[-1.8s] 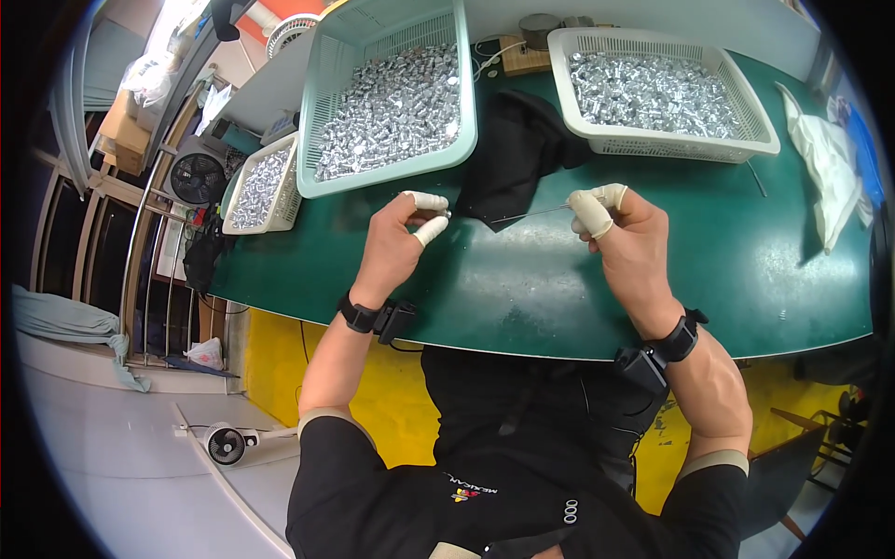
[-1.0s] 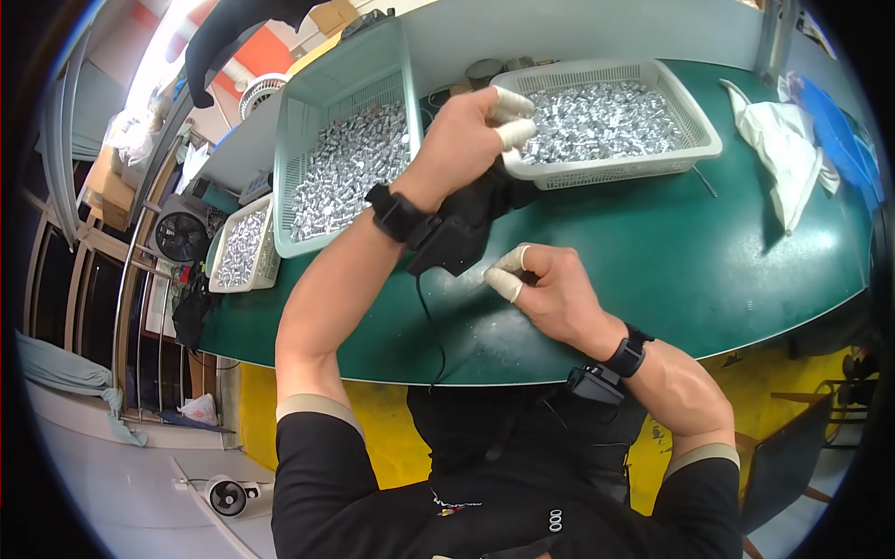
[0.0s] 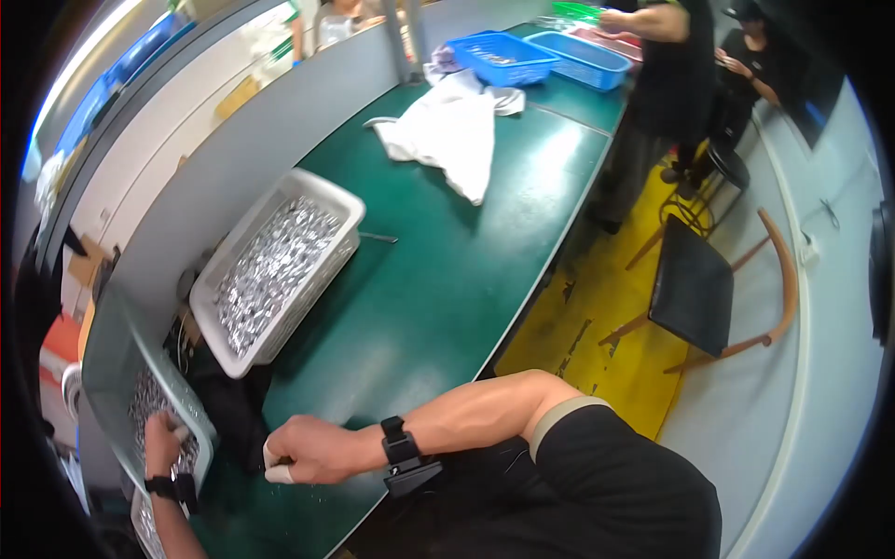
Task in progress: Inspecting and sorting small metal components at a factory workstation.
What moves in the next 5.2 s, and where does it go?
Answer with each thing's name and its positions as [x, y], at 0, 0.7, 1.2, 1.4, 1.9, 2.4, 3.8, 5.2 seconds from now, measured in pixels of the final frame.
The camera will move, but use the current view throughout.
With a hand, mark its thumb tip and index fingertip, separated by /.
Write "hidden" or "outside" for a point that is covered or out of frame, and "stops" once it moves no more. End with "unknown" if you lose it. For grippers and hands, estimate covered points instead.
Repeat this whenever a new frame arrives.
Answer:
small silver metal component: hidden hidden [237, 467] [244, 480] [271, 451] hidden [280, 450] [269, 454]
left hand: [185, 432]/[178, 428] [166, 417]/[163, 411] [239, 471]/[233, 454] [245, 478]/[238, 462] [267, 457]/[263, 440] unknown
right hand: [274, 475]/[287, 468] [273, 465]/[283, 461] [274, 450]/[283, 446] [268, 453]/[280, 448] [276, 423]/[275, 421] [279, 418]/[278, 418] [286, 438]/[283, 435] [282, 423]/[277, 419]

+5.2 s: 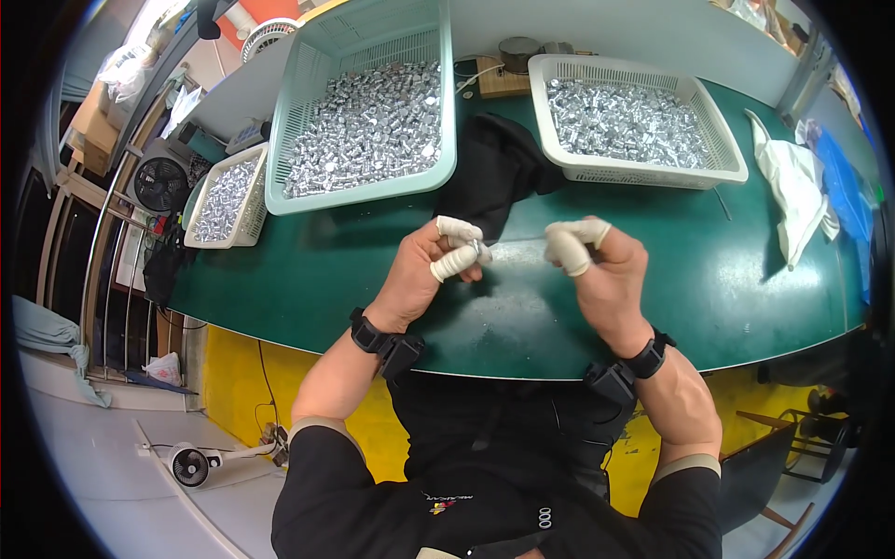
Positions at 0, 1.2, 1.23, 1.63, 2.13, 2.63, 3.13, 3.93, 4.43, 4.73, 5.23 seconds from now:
thin metal needle file: [529, 239] [517, 255] [516, 255] [519, 255] [521, 256] [510, 249] [501, 243] [504, 250] [493, 254] [493, 261] hidden
small silver metal component: [477, 247] [473, 248] [474, 248] [472, 248] [479, 250] [443, 242] [453, 245] [451, 250] [440, 268] [452, 280] hidden
left hand: [473, 251]/[479, 238] [480, 258]/[473, 239] [480, 258]/[473, 239] [481, 257]/[473, 237] [480, 257]/[474, 237] [450, 244]/[447, 229] [451, 243]/[448, 235] [452, 248]/[450, 243] [443, 265]/[447, 254] [447, 284]/[453, 271] [440, 289]/[448, 278]
right hand: [550, 242]/[547, 235] [537, 261]/[539, 248] [538, 261]/[540, 249] unknown

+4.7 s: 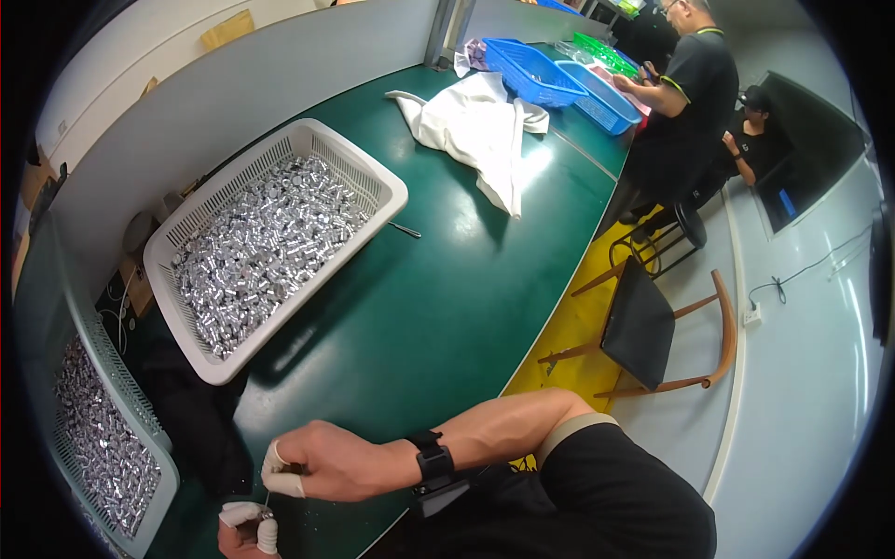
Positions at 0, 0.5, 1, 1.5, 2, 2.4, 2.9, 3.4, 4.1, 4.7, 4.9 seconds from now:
thin metal needle file: [267, 496] hidden hidden hidden hidden hidden hidden hidden hidden [262, 420] [259, 419]
small silver metal component: [264, 514] hidden hidden hidden [264, 512] [266, 514] [266, 519] [265, 513] [265, 480] [228, 487] [211, 502]
left hand: [266, 519]/[258, 509] [267, 523]/[261, 514] [265, 516]/[260, 509] [265, 520]/[260, 512] [260, 515]/[255, 509] [260, 515]/[258, 508] [260, 514]/[259, 506] [261, 510]/[259, 503] [265, 489]/[255, 486] [233, 493]/[220, 484] [218, 507]/[205, 498]
right hand: [280, 489]/[276, 482] [281, 502]/[275, 495] [283, 511]/[279, 498] [289, 521]/[285, 513] [280, 505]/[271, 499] [287, 508]/[275, 504] [291, 520]/[275, 513] [290, 524]/[279, 519] [272, 457]/[289, 453] [274, 397]/[271, 397] [272, 395]/[270, 394]

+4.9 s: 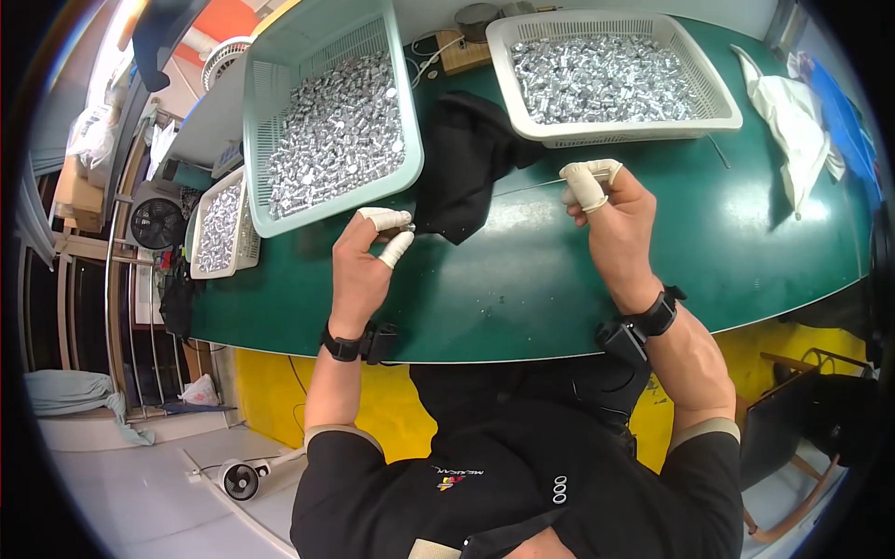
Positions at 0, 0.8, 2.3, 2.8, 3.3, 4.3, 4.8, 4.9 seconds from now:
thin metal needle file: [540, 184] [515, 208] [524, 205] [521, 208] [518, 221] [507, 236] stops
small silver metal component: [410, 228] [462, 199] hidden hidden hidden hidden hidden hidden
small silver metal component: hidden hidden [386, 164] [468, 219] [473, 236] stops
left hand: [411, 235]/[408, 220] [459, 207]/[460, 188] [386, 177]/[389, 165] [463, 226]/[468, 209] [471, 240]/[472, 222] stops
right hand: [571, 174]/[565, 175] [543, 192]/[540, 196] [549, 192]/[542, 196] [563, 191]/[546, 187] [560, 208]/[544, 205] [538, 235]/[528, 227] stops

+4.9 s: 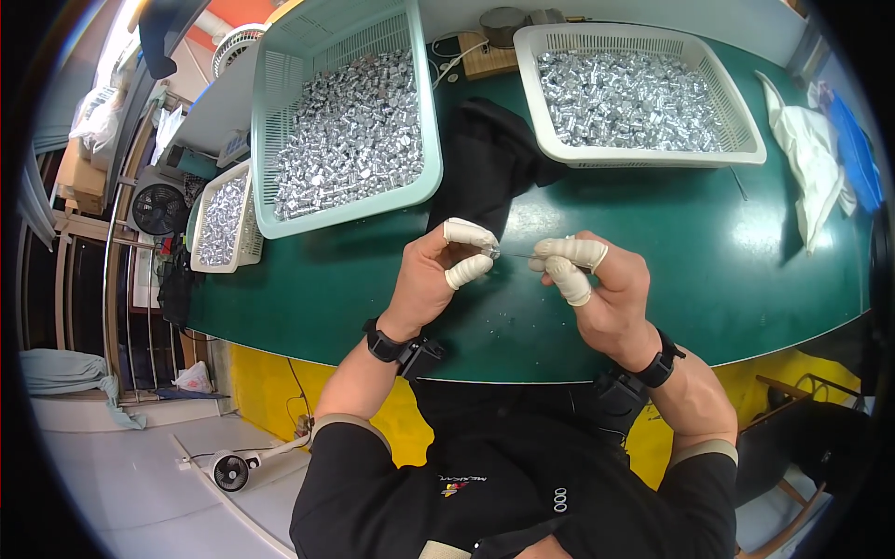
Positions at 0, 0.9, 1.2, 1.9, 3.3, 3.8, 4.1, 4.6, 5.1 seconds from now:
thin metal needle file: [524, 256] [521, 251] [517, 247] [508, 237] [504, 249] [513, 252] [501, 256] stops
small silver metal component: [492, 252] [474, 248] [458, 244] [465, 240] [472, 251] [477, 259] stops
left hand: [489, 262]/[490, 242] [470, 249]/[468, 240] [453, 240]/[464, 233] [456, 241]/[462, 232] [466, 250]/[462, 245] [475, 258]/[470, 252] [474, 260]/[471, 254] [466, 255]/[465, 253] [473, 259]/[468, 254]
right hand: [555, 260]/[541, 250] [515, 266]/[508, 238] [516, 270]/[508, 252] [526, 242]/[518, 229] [522, 258]/[513, 238] [523, 261]/[519, 248] [520, 263]/[516, 245] [522, 273]/[515, 251] [521, 255]/[518, 244]

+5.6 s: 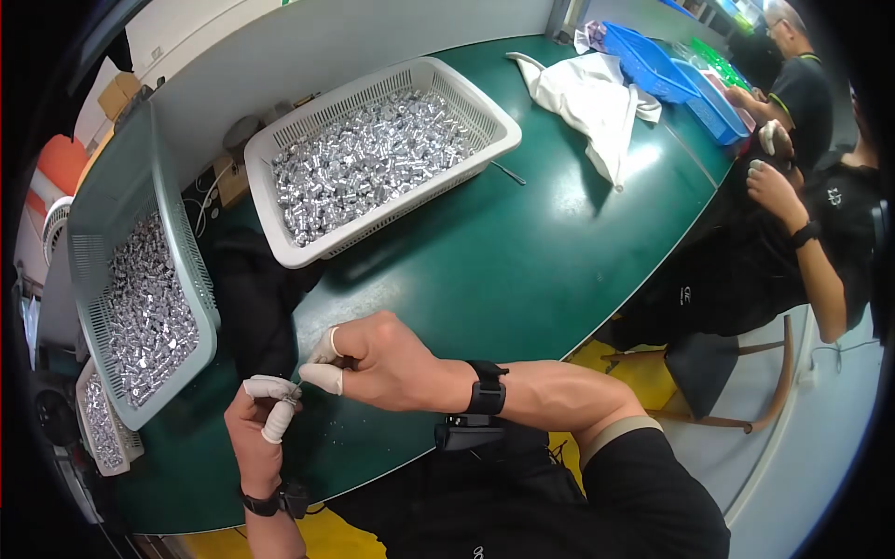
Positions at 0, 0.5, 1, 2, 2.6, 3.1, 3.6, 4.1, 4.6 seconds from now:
thin metal needle file: [301, 382] [301, 398] [302, 404] [305, 360] [303, 390] [296, 394] [297, 397] stops
small silver metal component: [294, 395] [297, 410] [298, 411] [275, 383] [283, 392] [277, 391] [292, 396] stops
left hand: [290, 401]/[286, 396] [293, 419]/[286, 410] [294, 418]/[287, 408] [276, 390]/[273, 371] [296, 398]/[278, 379] [282, 397]/[270, 377] [295, 404]/[283, 389] stops
right hand: [321, 377]/[318, 369] [318, 404]/[303, 395] [318, 407]/[300, 399] [336, 355]/[319, 348] [336, 382]/[319, 381] [324, 390]/[307, 385] [322, 398]/[302, 388] [322, 402]/[298, 389] [321, 406]/[296, 392]

